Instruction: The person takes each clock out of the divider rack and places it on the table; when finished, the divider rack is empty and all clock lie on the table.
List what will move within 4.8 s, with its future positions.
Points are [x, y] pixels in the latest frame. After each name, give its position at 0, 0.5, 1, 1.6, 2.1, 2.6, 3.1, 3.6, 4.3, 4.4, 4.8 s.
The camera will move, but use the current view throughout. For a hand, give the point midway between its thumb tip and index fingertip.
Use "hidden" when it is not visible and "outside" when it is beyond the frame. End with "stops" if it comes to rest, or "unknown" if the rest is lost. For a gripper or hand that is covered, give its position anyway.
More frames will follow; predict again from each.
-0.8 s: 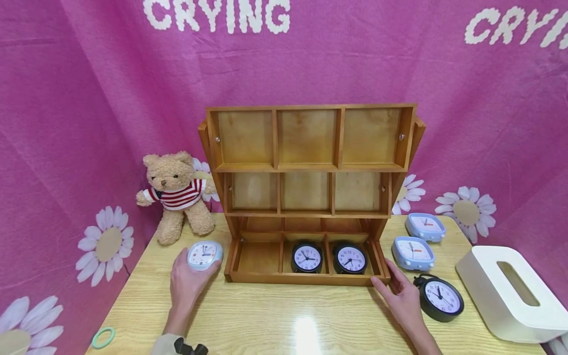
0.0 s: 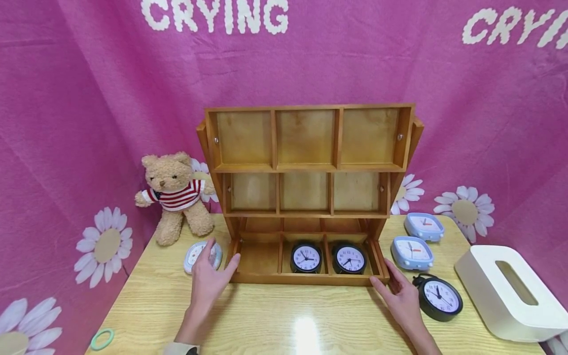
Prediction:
black round alarm clock: [305, 258] [305, 258] [305, 258] [305, 258] [306, 258] [306, 258] [306, 257] [305, 251] [278, 263] [271, 263] [247, 265]
left hand: [233, 243] [263, 246] [283, 248] [304, 248] [309, 254] [313, 264] [314, 264] [311, 251] [285, 259] [279, 260] [254, 260]

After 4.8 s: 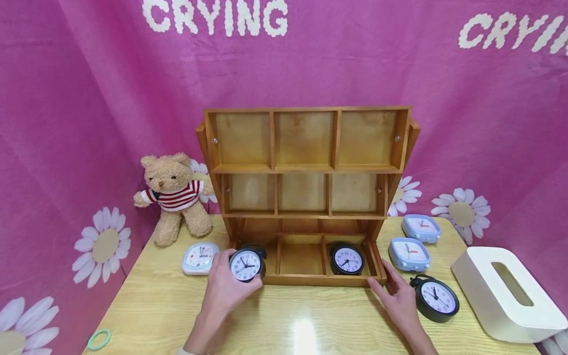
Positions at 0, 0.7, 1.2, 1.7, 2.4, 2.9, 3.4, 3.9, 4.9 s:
black round alarm clock: [245, 265] [193, 258] [163, 257] [155, 262] [158, 264] stops
left hand: [252, 260] [202, 253] [174, 252] [165, 256] [167, 259] [169, 250] [192, 247] [222, 247] [281, 250]

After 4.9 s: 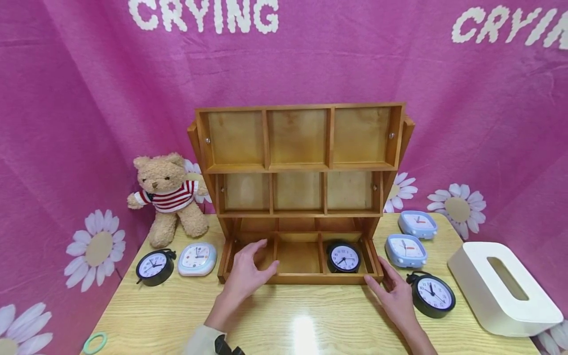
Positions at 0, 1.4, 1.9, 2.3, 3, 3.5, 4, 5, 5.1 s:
black round alarm clock: [343, 257] [344, 258] [345, 257] [346, 258] [347, 254] [346, 248] [327, 257] [285, 264] [281, 266]
left hand: [277, 249] [349, 254] [348, 261] [351, 261] [352, 255] [348, 248] [332, 255] [291, 261] [287, 262]

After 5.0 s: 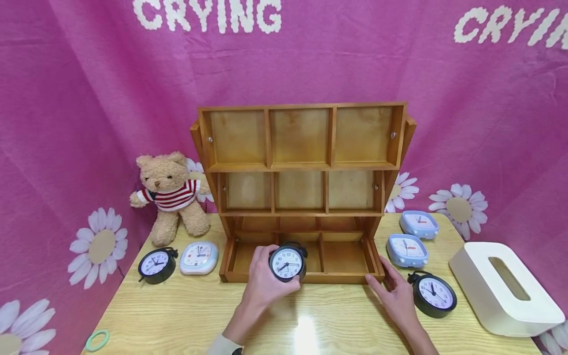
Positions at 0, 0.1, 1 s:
black round alarm clock: [287, 263] [282, 265] [201, 282]
left hand: [292, 260] [288, 261] [209, 276]

